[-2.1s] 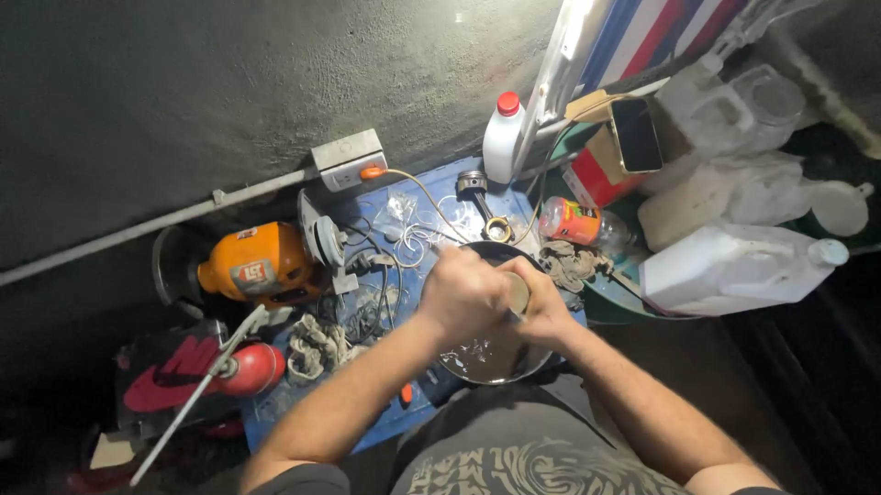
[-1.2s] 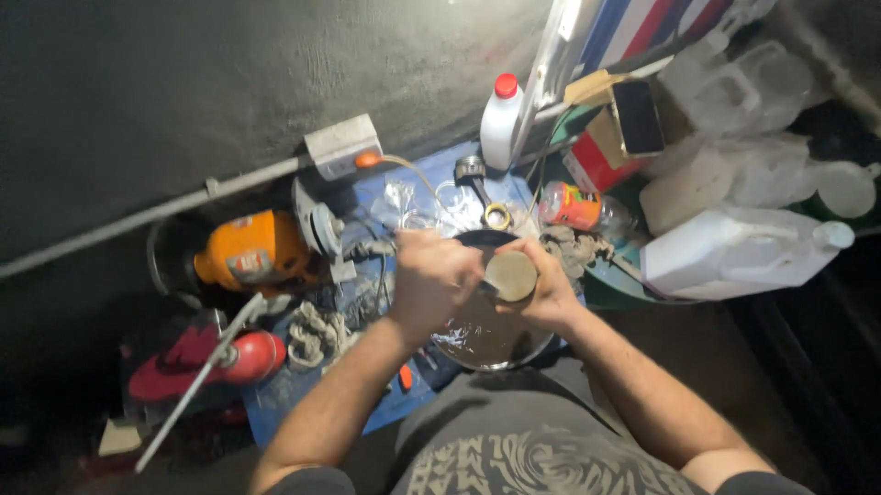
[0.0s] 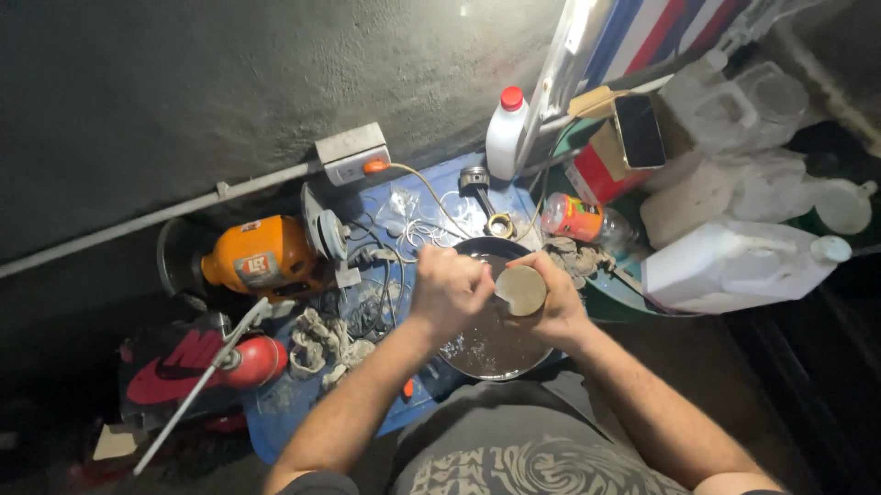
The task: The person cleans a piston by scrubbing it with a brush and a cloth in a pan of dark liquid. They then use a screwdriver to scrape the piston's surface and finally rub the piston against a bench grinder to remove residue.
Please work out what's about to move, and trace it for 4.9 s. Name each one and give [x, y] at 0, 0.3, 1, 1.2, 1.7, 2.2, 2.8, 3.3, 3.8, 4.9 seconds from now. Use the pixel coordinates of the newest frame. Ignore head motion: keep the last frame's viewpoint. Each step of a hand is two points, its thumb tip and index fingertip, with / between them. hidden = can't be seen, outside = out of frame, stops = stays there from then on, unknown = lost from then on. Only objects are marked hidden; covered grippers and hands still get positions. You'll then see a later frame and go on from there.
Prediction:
metal piston with connecting rod: [520, 290] [521, 290] [531, 278] [534, 274] [522, 272] [526, 280] [511, 282] [524, 270] [517, 300] [483, 315]
small scrubbing brush: [497, 294] [486, 281] [492, 283] [486, 288] [477, 292] [488, 309] [486, 315] [502, 327] [485, 293] [455, 297]
left hand: [489, 271]/[472, 294] [475, 260]/[459, 284] [510, 316]/[488, 306] [523, 335]/[486, 318] [516, 334]/[475, 318] [506, 328]/[483, 330] [505, 326]/[484, 324] [516, 353]/[492, 341] [481, 300]/[467, 307] [455, 309]/[440, 312]
right hand: [503, 323]/[513, 266] [500, 324]/[514, 263] [557, 260]/[524, 246] [565, 245]/[524, 244] [551, 260]/[505, 261] [560, 263]/[504, 268] [503, 289]/[497, 284] [528, 269]/[503, 280] [506, 317]/[512, 305] [474, 317]/[497, 335]

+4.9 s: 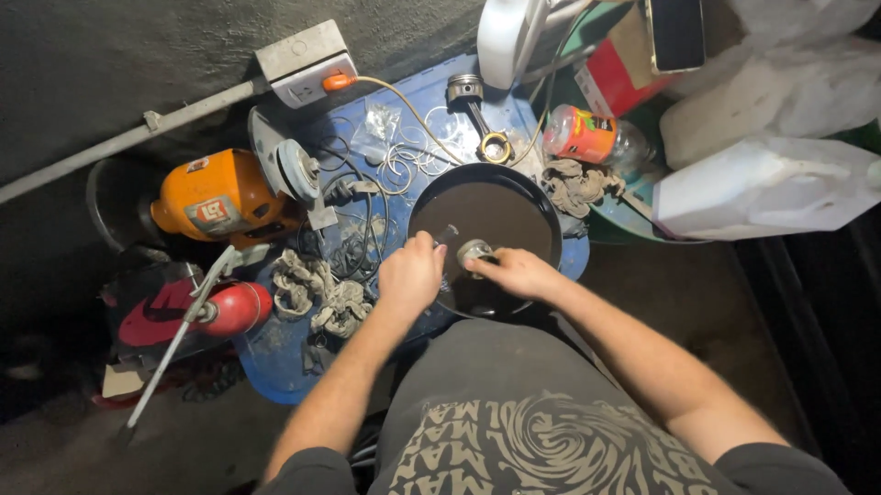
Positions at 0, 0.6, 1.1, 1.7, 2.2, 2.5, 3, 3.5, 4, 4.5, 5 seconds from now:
metal piston with connecting rod: [476, 256] [481, 255] [512, 256] [521, 245] [520, 246] [514, 248] [514, 246] [500, 250] stops
small scrubbing brush: [445, 237] [486, 237] [518, 226] [498, 240] [502, 247] [502, 255] [503, 263] [486, 247] [469, 237] [475, 236] [474, 247]
left hand: [445, 249]/[430, 254] [469, 277]/[471, 244] [495, 241]/[500, 235] [488, 256]/[480, 259] [497, 263]/[489, 262] [498, 261]/[487, 266] [495, 258]/[489, 256] [481, 248]/[473, 242] [455, 229]/[469, 222] [464, 242]/[462, 246] [470, 242]/[455, 245]
right hand: [466, 260]/[492, 275] [472, 262]/[493, 263] [540, 269]/[521, 251] [545, 264]/[546, 266] [542, 271]/[537, 253] [536, 284]/[536, 260] [514, 265]/[535, 270] [515, 256]/[531, 258] [512, 263]/[531, 254] stops

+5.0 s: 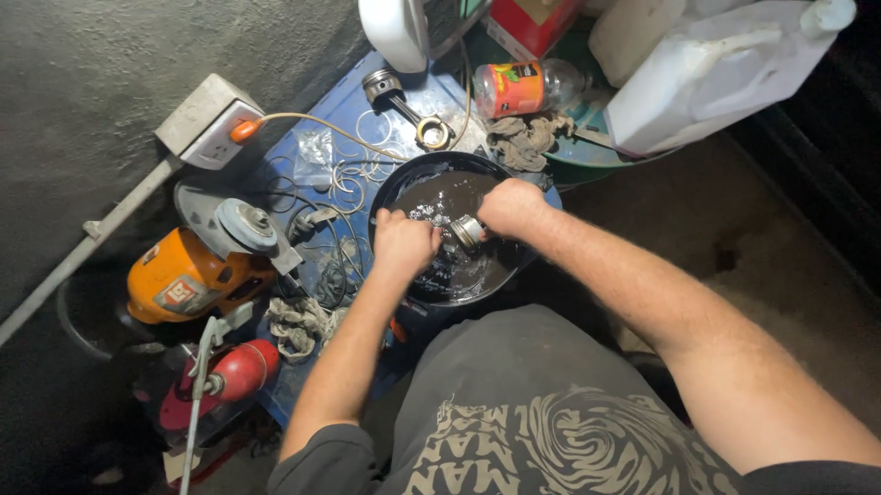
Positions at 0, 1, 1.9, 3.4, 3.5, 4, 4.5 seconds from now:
small scrubbing brush: [443, 234] [421, 181] [396, 183] [412, 196] [403, 193] [452, 227] [454, 228]
left hand: [437, 231]/[425, 238] [469, 213]/[459, 222] [453, 211]/[444, 215] [467, 219]/[456, 231] [460, 214]/[449, 225] [449, 208]/[438, 217] [448, 209]/[439, 217]

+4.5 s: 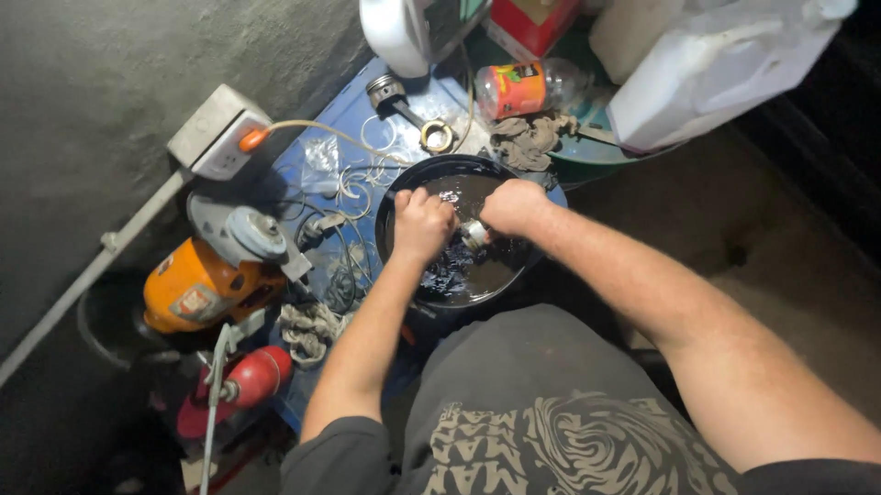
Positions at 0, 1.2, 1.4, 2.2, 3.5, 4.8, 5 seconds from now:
small scrubbing brush: [458, 227] [458, 228] [458, 228] [435, 237] [457, 225] [413, 179] [419, 187]
left hand: [451, 208]/[443, 216] [463, 216]/[455, 227] [450, 210]/[444, 220] [416, 232]/[414, 239] [453, 222]/[444, 226] [466, 230]/[453, 222] [468, 230]/[455, 221]

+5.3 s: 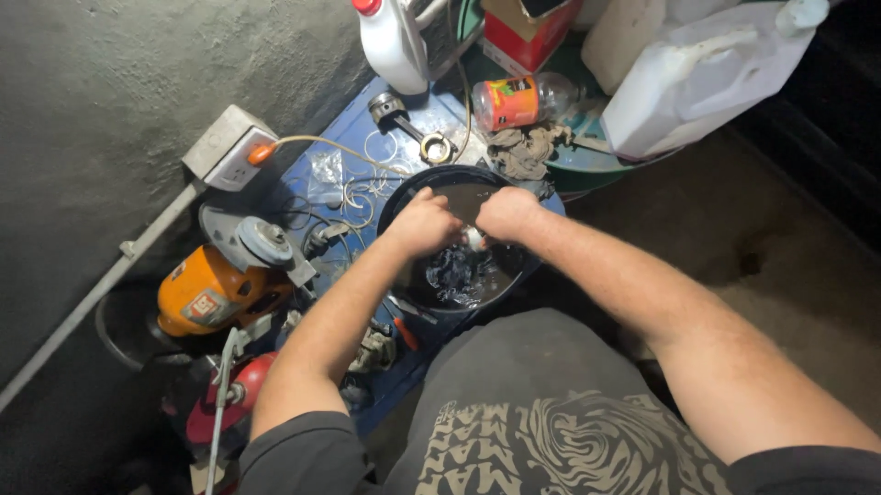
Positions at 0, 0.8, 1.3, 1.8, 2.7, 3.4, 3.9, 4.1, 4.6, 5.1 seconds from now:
small scrubbing brush: [430, 209] [453, 238] [451, 242] [449, 247] hidden hidden hidden [431, 237] [450, 250] hidden
left hand: [465, 240]/[451, 235] [448, 241]/[439, 237] [446, 236]/[430, 235] [439, 242]/[433, 245] [467, 237]/[455, 241] [467, 237]/[458, 244] [465, 250]/[455, 253] [429, 232]/[416, 234] [446, 247]/[438, 252] [455, 247]/[448, 253]
right hand: [485, 245]/[498, 228] [486, 252]/[500, 231] [488, 252]/[492, 227] [485, 259]/[491, 232] stops

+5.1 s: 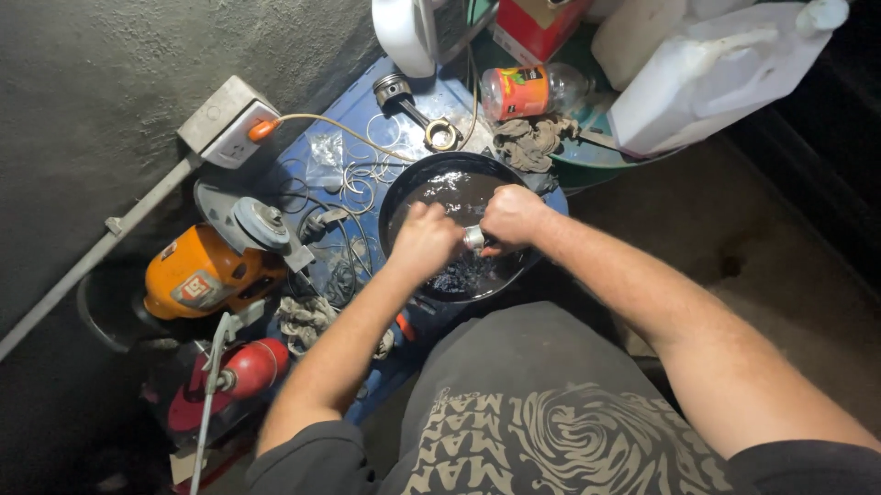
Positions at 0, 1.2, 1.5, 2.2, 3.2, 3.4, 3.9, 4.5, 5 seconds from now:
left hand: [461, 237]/[454, 243] [462, 241]/[448, 245] [458, 233]/[444, 239] [463, 243]/[450, 246] [440, 246]/[438, 252] [457, 248]/[450, 252] [459, 230]/[452, 238] [468, 248]/[456, 252] [449, 241]/[443, 250]

